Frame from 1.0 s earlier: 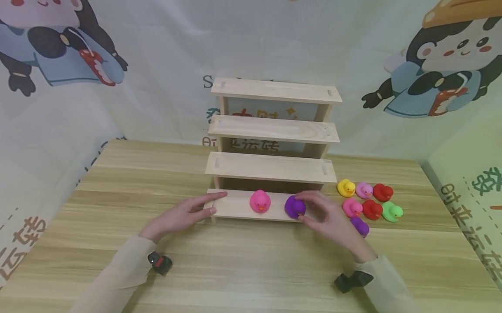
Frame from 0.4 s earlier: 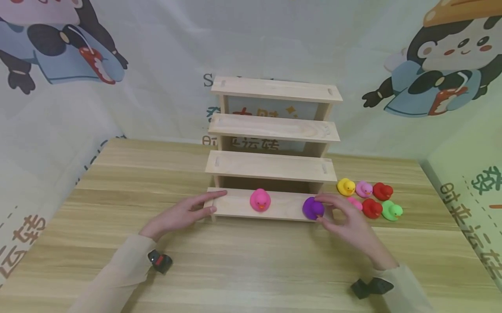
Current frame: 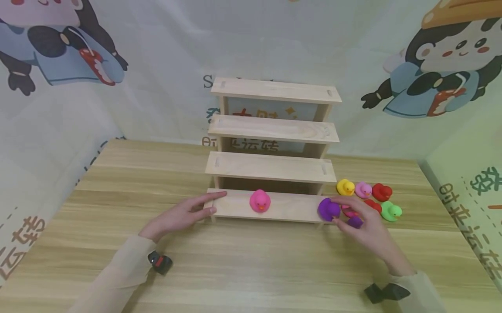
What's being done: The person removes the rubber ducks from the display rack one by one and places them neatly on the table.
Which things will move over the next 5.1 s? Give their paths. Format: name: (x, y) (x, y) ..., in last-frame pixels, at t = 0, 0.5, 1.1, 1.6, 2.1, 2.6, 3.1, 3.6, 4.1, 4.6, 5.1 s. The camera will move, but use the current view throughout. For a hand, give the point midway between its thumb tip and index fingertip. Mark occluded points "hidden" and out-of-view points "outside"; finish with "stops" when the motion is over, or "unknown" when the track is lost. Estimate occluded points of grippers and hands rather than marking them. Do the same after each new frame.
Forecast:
purple rubber duck: (329, 210) (343, 209) (358, 215) (374, 222) (382, 227) stops
right hand: (321, 207) (334, 208) (349, 213) (363, 219) (370, 225) (368, 225) (368, 221) (345, 209) (307, 203) (279, 205) (260, 202)

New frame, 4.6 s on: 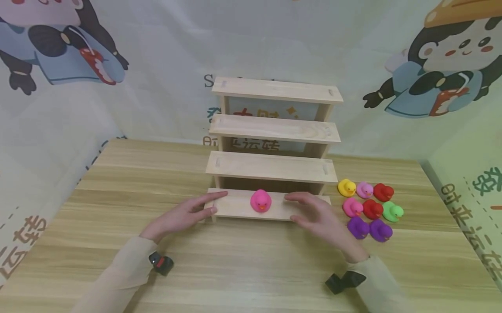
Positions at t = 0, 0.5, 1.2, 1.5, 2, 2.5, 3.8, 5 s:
pink rubber duck: (260, 201) (260, 201) (261, 204) (265, 206) (274, 205) (288, 205) (339, 211) (382, 216)
right hand: (280, 205) (261, 202) (252, 200) (256, 203) (265, 203) (279, 203) (327, 207) (368, 212)

